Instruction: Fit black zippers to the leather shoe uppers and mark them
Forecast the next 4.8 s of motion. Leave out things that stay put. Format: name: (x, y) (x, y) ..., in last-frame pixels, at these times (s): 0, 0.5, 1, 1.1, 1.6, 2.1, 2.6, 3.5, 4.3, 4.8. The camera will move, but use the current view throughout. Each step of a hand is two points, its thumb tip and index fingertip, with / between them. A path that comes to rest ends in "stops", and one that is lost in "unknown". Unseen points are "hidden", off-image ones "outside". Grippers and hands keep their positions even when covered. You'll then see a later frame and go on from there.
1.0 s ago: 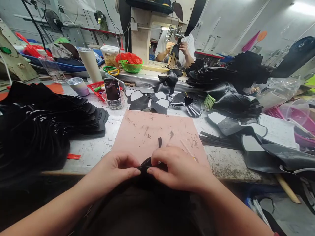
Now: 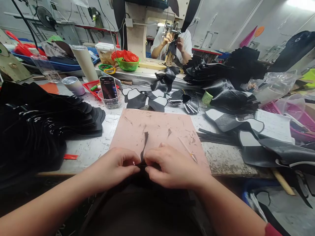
black leather shoe upper: (143, 184) (143, 185) (147, 196) (147, 194) (137, 187) (134, 187) (136, 186) (140, 182) (145, 179) (145, 178)
left hand: (139, 169)/(140, 173) (140, 174)/(144, 178) (139, 189)/(137, 196) (139, 190)/(137, 197) (126, 181)/(124, 188) (128, 180)/(122, 185) (131, 176)/(129, 178) (137, 171)/(129, 174) (143, 162)/(137, 166) (142, 164)/(142, 166)
right hand: (150, 169)/(154, 174) (148, 168)/(151, 173) (157, 203)/(150, 188) (156, 193)/(150, 186) (143, 176)/(143, 174) (141, 169)/(142, 171) (140, 167)/(140, 170) (144, 163)/(144, 167) (149, 164)/(152, 166) (150, 163)/(152, 166)

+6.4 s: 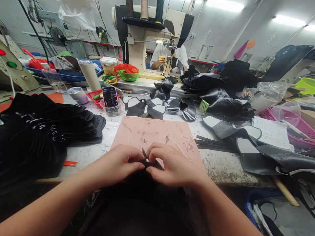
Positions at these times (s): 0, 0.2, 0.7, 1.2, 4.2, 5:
black leather shoe upper: (145, 181) (145, 180) (145, 180) (143, 179) (143, 105) (143, 105)
right hand: (150, 170)/(152, 169) (150, 166)/(153, 167) (148, 166)/(149, 167) (146, 164)/(148, 165) (185, 152)/(180, 143) (209, 141)/(209, 138)

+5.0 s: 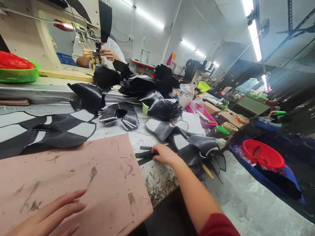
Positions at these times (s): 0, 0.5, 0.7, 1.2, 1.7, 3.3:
black zipper: hidden (150, 142) (166, 153) (185, 167) (142, 195) (129, 196)
black zipper: hidden (143, 141) (144, 155) (105, 176) (88, 196) (88, 196)
right hand: (154, 158)/(153, 154) (154, 144)/(151, 145) (171, 136)/(165, 140) (187, 158)/(189, 146) (145, 182)/(143, 180) (131, 210)/(130, 196)

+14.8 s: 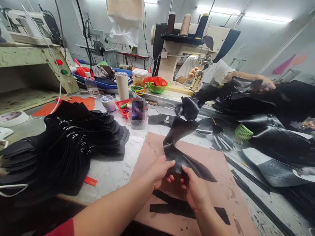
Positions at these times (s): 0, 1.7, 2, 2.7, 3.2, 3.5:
black leather shoe upper: (180, 149) (186, 176) (184, 174) (183, 174) (183, 173) (181, 169)
black zipper: (185, 210) (165, 202) (171, 203) (177, 202) (185, 205) (186, 205)
left hand: (175, 162)/(175, 163) (153, 223)/(157, 219) (163, 223)/(163, 211) (177, 227)/(172, 199) (177, 231)/(178, 202) (179, 232)/(179, 203)

